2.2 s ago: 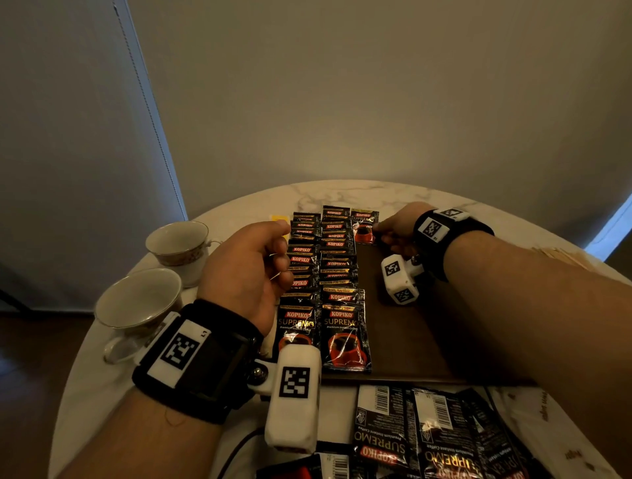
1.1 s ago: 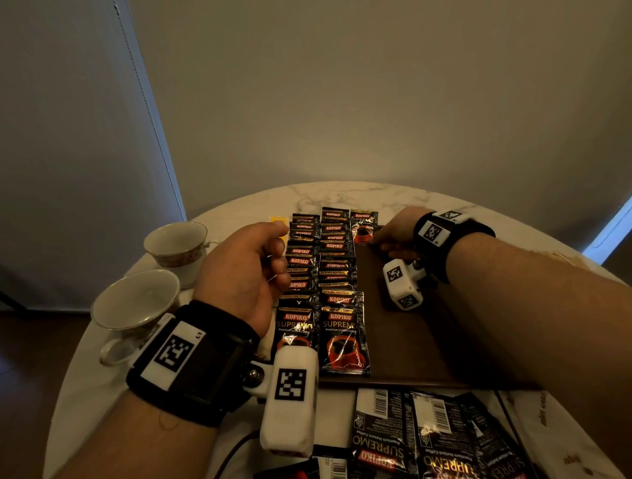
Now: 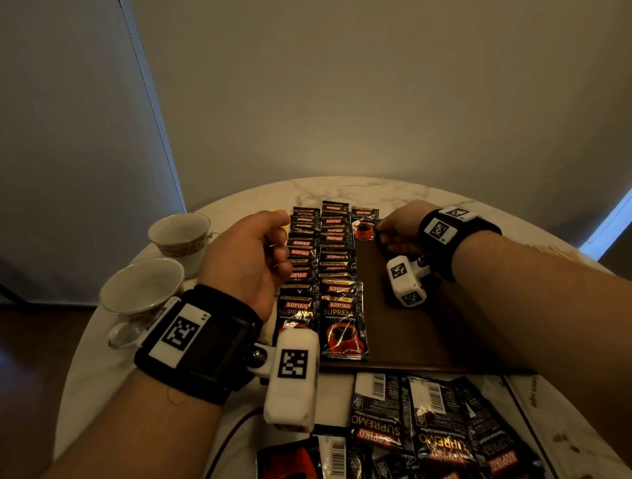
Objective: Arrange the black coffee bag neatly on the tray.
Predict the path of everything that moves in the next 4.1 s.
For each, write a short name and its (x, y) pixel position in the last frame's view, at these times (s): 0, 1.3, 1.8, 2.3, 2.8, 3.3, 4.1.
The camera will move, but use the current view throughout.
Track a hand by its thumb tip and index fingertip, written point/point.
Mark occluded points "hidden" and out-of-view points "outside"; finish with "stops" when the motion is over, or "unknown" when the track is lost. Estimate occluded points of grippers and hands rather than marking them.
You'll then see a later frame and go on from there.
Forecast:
black Kopiko coffee sachet: (364, 224) (402, 283) stops
bunch of black coffee sachets: (415, 433) (338, 439) (346, 434) (352, 440) (337, 449) (328, 434) (318, 376)
left hand: (287, 216)/(287, 219) outside/(314, 399) outside/(299, 451) outside/(301, 413) outside/(299, 476) outside/(291, 470) (307, 438)/(268, 366)
right hand: (379, 228)/(379, 232) outside/(338, 423) outside/(373, 407) (374, 439)/(439, 445) (322, 464)/(350, 424) (304, 420)/(320, 402) (334, 433)/(312, 396)

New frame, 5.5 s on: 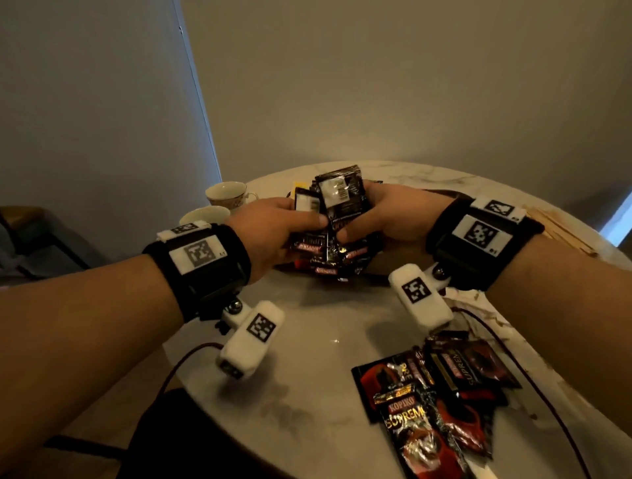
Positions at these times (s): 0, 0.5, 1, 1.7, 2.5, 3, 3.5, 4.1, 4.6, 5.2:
bunch of black coffee sachets: (334, 223) (355, 202) (333, 189) (311, 182) (323, 184) (324, 183) (303, 181) (301, 178) (301, 180) (314, 184)
black Kopiko coffee sachet: hidden hidden hidden (354, 162) (359, 174) (360, 171) (374, 158) (364, 190) (364, 190) (358, 184)
left hand: (326, 228)/(325, 215) (370, 184)/(382, 185) (351, 174)/(362, 184) (341, 157)/(341, 173) (352, 194)/(349, 189) (352, 189)/(346, 190) (327, 174)/(326, 176) (323, 174)/(322, 177) (322, 175)/(322, 178) (333, 174)/(329, 182)
right hand: (338, 245)/(321, 210) (360, 209)/(343, 175) (355, 199)/(353, 166) (359, 186)/(353, 179) (365, 178)/(361, 172) (374, 166)/(371, 177) (390, 179)/(388, 170) (377, 199)/(382, 198) (381, 192)/(383, 194) (369, 169)/(369, 174)

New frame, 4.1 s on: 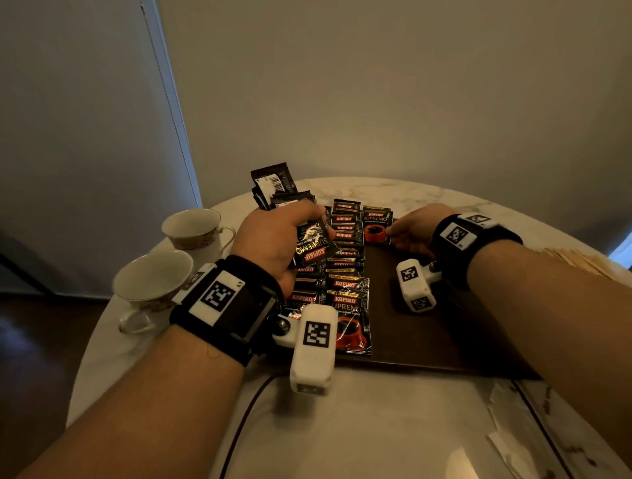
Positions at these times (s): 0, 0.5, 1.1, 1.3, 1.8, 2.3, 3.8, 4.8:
bunch of black coffee sachets: (296, 215) (295, 217) (314, 223) (317, 228) (320, 218) (308, 210) (301, 213) (334, 233)
black Kopiko coffee sachet: hidden hidden (332, 235) (343, 239) (350, 246) (370, 221) (393, 221) (378, 236)
left hand: (326, 210)/(324, 214) (325, 211)/(324, 215) (340, 212)/(333, 220) (351, 211)/(344, 225) (366, 205)/(362, 220) (344, 222)/(338, 216) (328, 229)/(329, 220) (352, 255)/(359, 242)
right hand: (386, 234)/(393, 233) (390, 224)/(393, 226) (382, 200)/(380, 205) (355, 236)/(356, 232) (343, 266)/(351, 242) (378, 212)/(376, 217) (402, 222)/(404, 215) (392, 196)/(388, 212)

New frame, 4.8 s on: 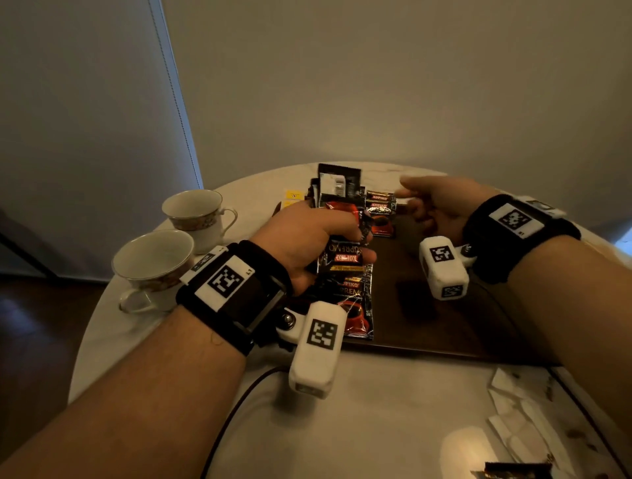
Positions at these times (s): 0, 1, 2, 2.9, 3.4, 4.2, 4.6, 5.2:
bunch of black coffee sachets: (339, 215) (321, 219) (332, 213) (316, 209) (311, 207) (318, 213) (333, 215) (327, 226)
black Kopiko coffee sachet: (339, 186) (378, 170) (379, 210) (401, 178) (388, 222) (383, 225) hidden hidden
black Kopiko coffee sachet: hidden hidden (345, 219) (324, 215) (319, 214) (329, 220) (358, 213) (368, 232)
left hand: (357, 239)/(364, 225) (338, 192)/(343, 201) (377, 223)/(369, 209) (350, 200)/(346, 207) (334, 199)/(337, 206) (344, 204)/(340, 208) (369, 200)/(365, 206) (367, 192)/(361, 210)
right hand: (398, 180)/(394, 196) (402, 168)/(410, 167) (385, 194)/(375, 188) (414, 182)/(417, 175) (406, 223)/(409, 221) (407, 196)/(403, 201) (363, 227)/(352, 219) (362, 228)/(350, 206)

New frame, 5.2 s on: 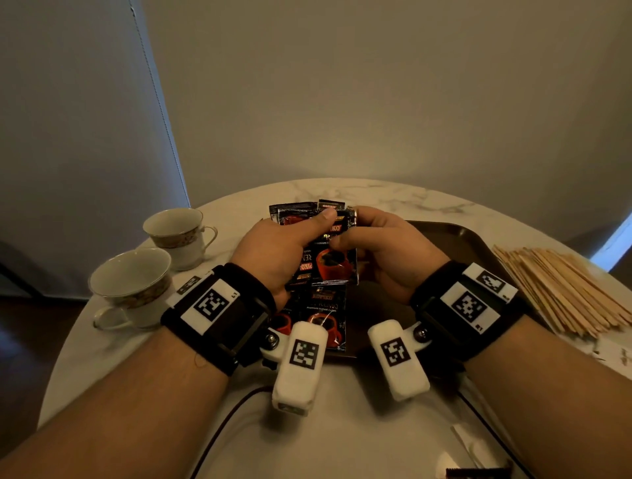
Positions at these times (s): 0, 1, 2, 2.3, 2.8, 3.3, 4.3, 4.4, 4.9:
bunch of black coffee sachets: (299, 242) (284, 234) (307, 234) (306, 235) (314, 243) (310, 242) (299, 242) stops
black Kopiko coffee sachet: (335, 247) (367, 247) (358, 248) hidden hidden hidden hidden hidden hidden
black Kopiko coffee sachet: hidden hidden (310, 245) (329, 242) (366, 245) (354, 233) (363, 260) stops
left hand: (335, 210)/(332, 226) (306, 208)/(310, 214) (330, 234)/(324, 228) (339, 220)/(334, 223) (365, 265)/(354, 235) (353, 254)/(347, 229) (336, 243)/(328, 232) stops
right hand: (333, 243)/(322, 222) (383, 245)/(385, 242) (374, 215)/(372, 223) (341, 266)/(343, 255) (367, 206)/(368, 193) (362, 206)/(355, 207) (384, 257)/(383, 245) (385, 257)/(382, 247) (377, 248)/(377, 247)

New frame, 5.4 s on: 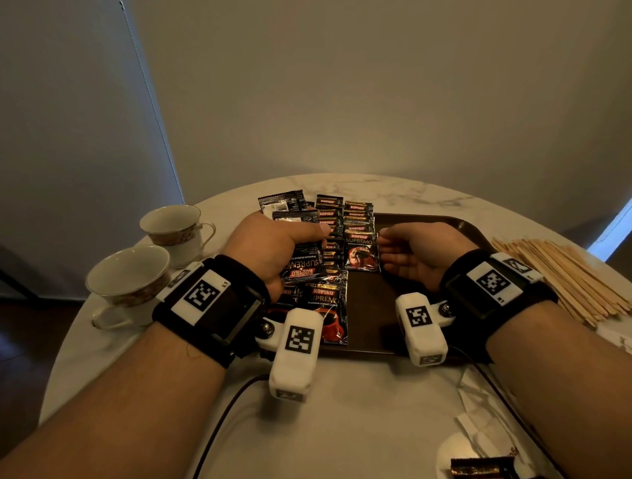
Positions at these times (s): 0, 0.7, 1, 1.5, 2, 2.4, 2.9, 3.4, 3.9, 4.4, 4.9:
bunch of black coffee sachets: (295, 234) (300, 238) (298, 236) (288, 234) (300, 218) (298, 218) (289, 221) (288, 221) (305, 231) (292, 244) (293, 243)
black Kopiko coffee sachet: hidden (308, 250) (317, 248) (325, 225) (358, 219) (352, 223) (371, 244) (364, 258) stops
black Kopiko coffee sachet: hidden hidden hidden hidden hidden hidden hidden hidden (307, 234) (328, 217) (325, 214)
left hand: (333, 232)/(323, 230) (336, 225)/(327, 225) (325, 211)/(323, 221) (316, 215)/(315, 218) (343, 233)/(337, 214) (342, 235)/(334, 221) (324, 213)/(319, 216) (322, 214)/(321, 215) (316, 221)/(319, 217) (317, 206)/(316, 211) (309, 210)/(308, 197)
right hand: (380, 233)/(378, 236) (383, 226)/(379, 226) (336, 248)/(336, 251) (344, 227)/(336, 213) (363, 195)/(363, 195) (369, 194)/(368, 188) (384, 240)/(382, 235) (380, 248)/(376, 250) (379, 227)/(377, 229) (353, 224)/(356, 220) (348, 209)/(346, 203)

